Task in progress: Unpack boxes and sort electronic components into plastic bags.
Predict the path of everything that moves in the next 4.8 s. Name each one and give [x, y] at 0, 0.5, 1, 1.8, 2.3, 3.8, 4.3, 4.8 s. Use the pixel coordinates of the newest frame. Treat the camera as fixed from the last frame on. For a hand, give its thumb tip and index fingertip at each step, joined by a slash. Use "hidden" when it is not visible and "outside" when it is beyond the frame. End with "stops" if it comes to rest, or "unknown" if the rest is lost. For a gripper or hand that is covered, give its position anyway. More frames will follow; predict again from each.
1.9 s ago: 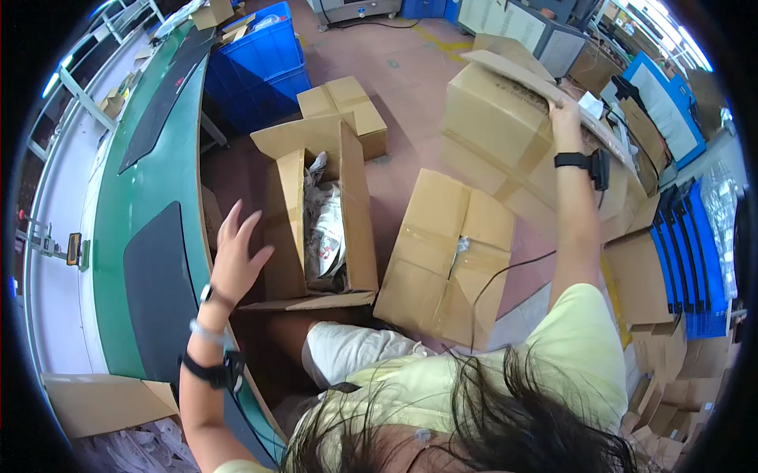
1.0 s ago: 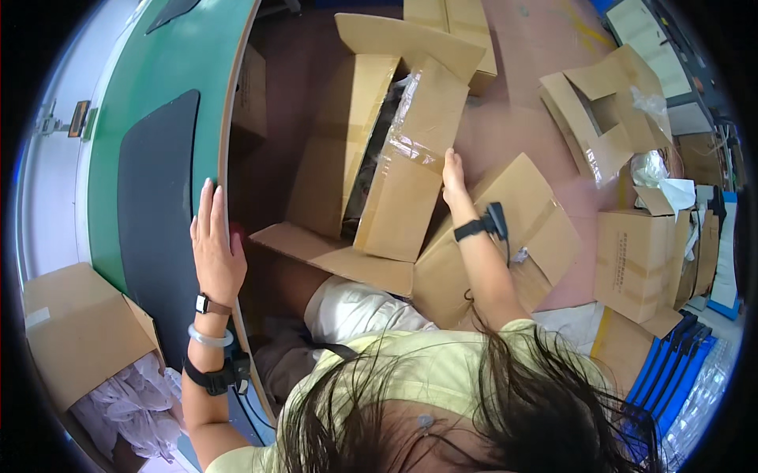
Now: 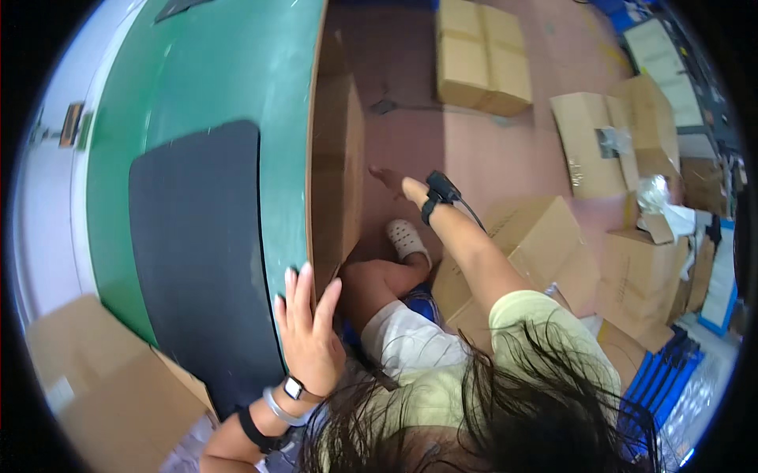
cardboard box of bagged dark parts: [482, 57] [476, 54] [477, 67] [525, 100] hidden hidden hidden [61, 216]
left hand: [315, 325]/[333, 280] [276, 309]/[265, 312] [274, 289]/[265, 276] [318, 260]/[323, 230] [415, 13]/[576, 94] [70, 279]/[90, 298] [206, 466]/[168, 423] unknown
right hand: [368, 186]/[372, 170] [467, 88]/[480, 84] [475, 78]/[485, 85] [544, 72]/[536, 76] unknown

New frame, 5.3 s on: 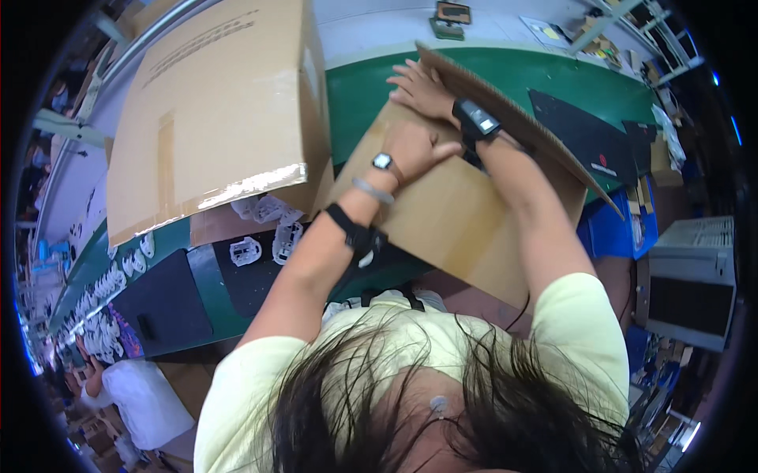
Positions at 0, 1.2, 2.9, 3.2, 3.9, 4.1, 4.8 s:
cardboard box of bagged dark parts: [468, 195] [485, 216] [368, 309] [433, 215] [412, 204] [385, 197] [305, 267]
left hand: [455, 150]/[425, 152] [411, 200]/[402, 177] [312, 230]/[324, 222] [309, 232]/[322, 224] [326, 226]/[332, 224] [328, 230]/[334, 232] [307, 241]/[311, 232]
right hand: [393, 99]/[394, 80] [465, 178]/[457, 157] [661, 344]/[662, 258] [561, 297]/[551, 282] [513, 259]/[490, 237] [493, 273]/[476, 249] [372, 288]/[395, 281]

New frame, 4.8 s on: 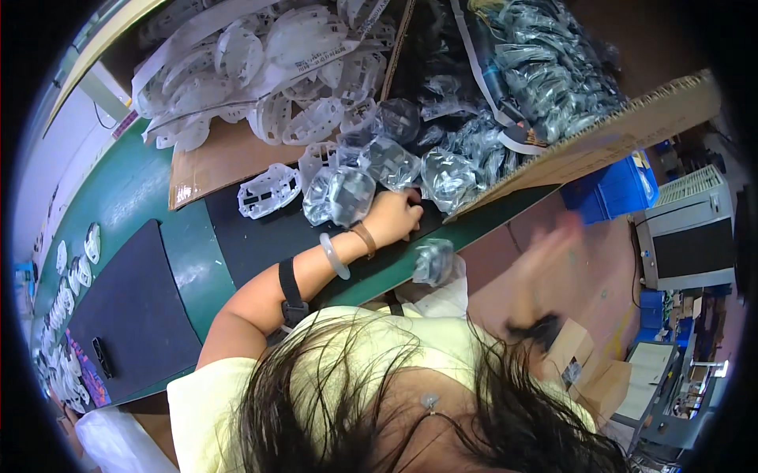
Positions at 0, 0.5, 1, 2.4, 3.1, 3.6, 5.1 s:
clear plastic bag: hidden hidden hidden hidden [325, 200] [316, 195] [307, 256]
left hand: [420, 211]/[417, 203] [331, 258]/[338, 240] [373, 309]/[393, 273] [381, 264]/[378, 227] [351, 298]/[368, 262] [258, 244]/[261, 215] [301, 267]/[289, 231]
right hand: [554, 227]/[569, 211] [435, 278]/[448, 265] [403, 288]/[410, 277] [406, 257]/[406, 257] [393, 161]/[407, 131] [333, 197]/[334, 172] [331, 242]/[325, 230]

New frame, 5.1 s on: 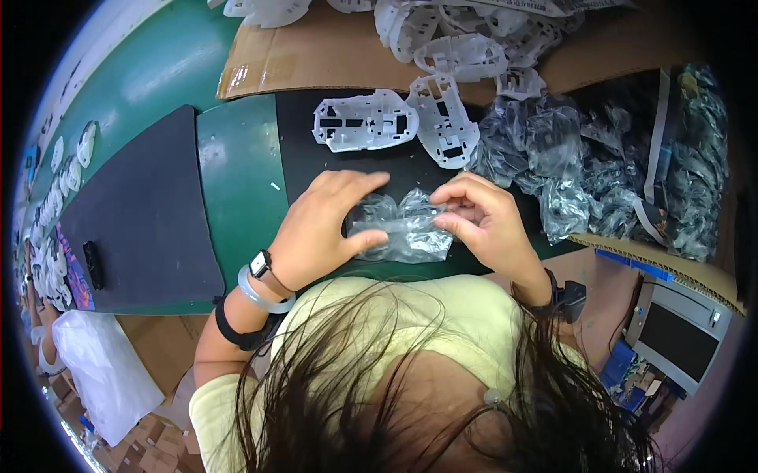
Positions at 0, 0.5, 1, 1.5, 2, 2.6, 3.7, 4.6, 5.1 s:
clear plastic bag: [400, 227] [401, 192] [391, 237] [391, 211] [386, 190] [330, 148] [311, 255] [326, 253] [308, 252]
clear plastic bag: [420, 241] [420, 241] [420, 241] [420, 241] [420, 241] [420, 241] [406, 181] [358, 153] [310, 243]
dark plastic mouse part: [403, 222] [397, 194] [381, 214] [388, 216] [380, 198] hidden hidden hidden [352, 212]
dark plastic mouse part: [420, 241] [420, 241] [420, 241] [420, 241] [420, 241] [420, 241] [410, 190] [365, 158] [361, 154]
left hand: [381, 231]/[379, 174] [341, 159]/[333, 157] [375, 221]/[388, 181] [360, 187]/[365, 176] [348, 168]/[356, 152] [228, 104]/[229, 66] [356, 186]/[350, 119] [332, 122]/[350, 109] [348, 168]/[339, 125]
right hand: [434, 215]/[432, 197] [446, 148]/[451, 140] [411, 236]/[418, 227] [427, 198]/[420, 162] [430, 154]/[432, 153] [453, 190]/[450, 171] [447, 133]/[442, 131] [378, 206]/[404, 126] [438, 153]/[428, 133]

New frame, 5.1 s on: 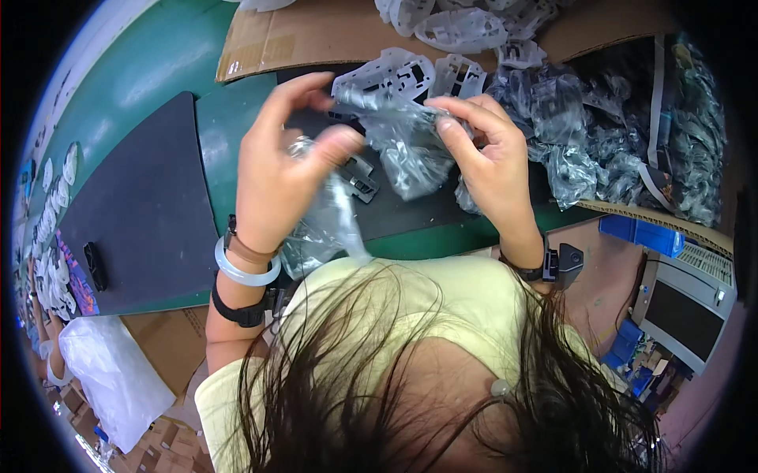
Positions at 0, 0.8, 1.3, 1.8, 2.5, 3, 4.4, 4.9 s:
clear plastic bag: [320, 225] [334, 234] [318, 199] [380, 230] [358, 221] [333, 244] [332, 189] [340, 168]
clear plastic bag: [322, 213] [334, 228] [315, 195] [382, 229] [361, 218] [335, 241] [336, 185] [345, 164]
clear plastic bag: [405, 144] [393, 160] [324, 177] [384, 225] [364, 216] [337, 241] [340, 178] [349, 158]
clear plastic bag: [468, 196] [468, 196] [477, 181] [455, 148] [408, 146] [408, 197] [354, 165] [364, 146]
dark plastic mouse part: [411, 160] [382, 169] [407, 143] stops
dark plastic mouse part: [473, 192] [473, 192] [475, 183] [448, 165] [419, 238] stops
left hand: [358, 137]/[346, 98] [341, 148]/[344, 144] [267, 141]/[222, 189] [436, 178]/[422, 115] [384, 156]/[378, 136] [348, 194]/[342, 180] [341, 126]/[324, 89] [333, 94]/[307, 63]
right hand: [446, 122]/[435, 103] [474, 140]/[475, 141] [485, 200]/[499, 158] [471, 132]/[470, 114] [447, 147]/[445, 109] [460, 173]/[456, 168] [418, 119]/[395, 80] [332, 33]/[339, 7]

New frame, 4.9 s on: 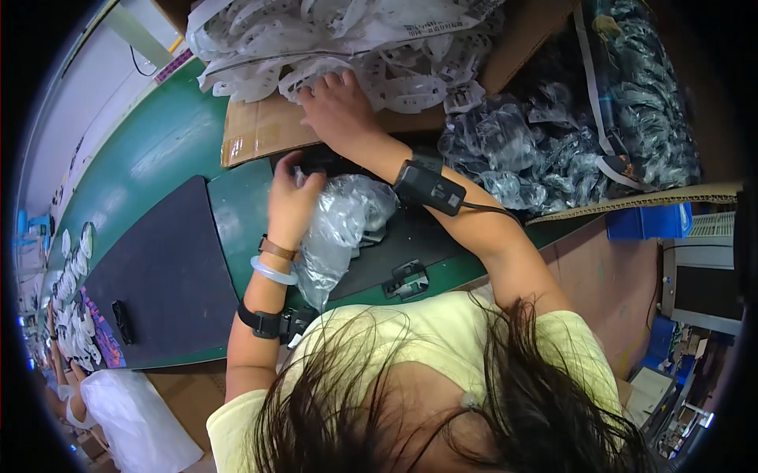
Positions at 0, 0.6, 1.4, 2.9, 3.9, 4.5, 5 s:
clear plastic bag: [335, 234] [295, 259] [337, 275] [344, 268] [336, 252] [316, 225] [328, 225]
clear plastic bag: [338, 231] [297, 256] [340, 272] [346, 266] [336, 249] [316, 222] [328, 223]
clear plastic bag: [341, 225] [300, 252] [344, 267] [349, 263] [338, 248] [316, 221] [328, 222]
clear plastic bag: [353, 213] [305, 247] [351, 261] [354, 258] [339, 246] [316, 220] [328, 222]
clear plastic bag: [512, 189] [497, 212] [384, 173] [375, 195] [343, 242] [317, 232] [337, 236]
dark plastic mouse part: hidden [495, 209] [387, 166] [376, 192] hidden [424, 224] [424, 224]
left hand: [319, 172]/[295, 148] [266, 199]/[260, 189] [358, 188]/[354, 176] [355, 191]/[349, 193] [330, 208]/[314, 159] [322, 211]/[317, 187] [344, 251]/[330, 198]
right hand: [309, 119]/[310, 95] [483, 193]/[498, 164] [416, 166]/[407, 139] [395, 188]/[393, 160] [371, 254]/[353, 203] [460, 200]/[455, 166] [485, 185]/[483, 175]

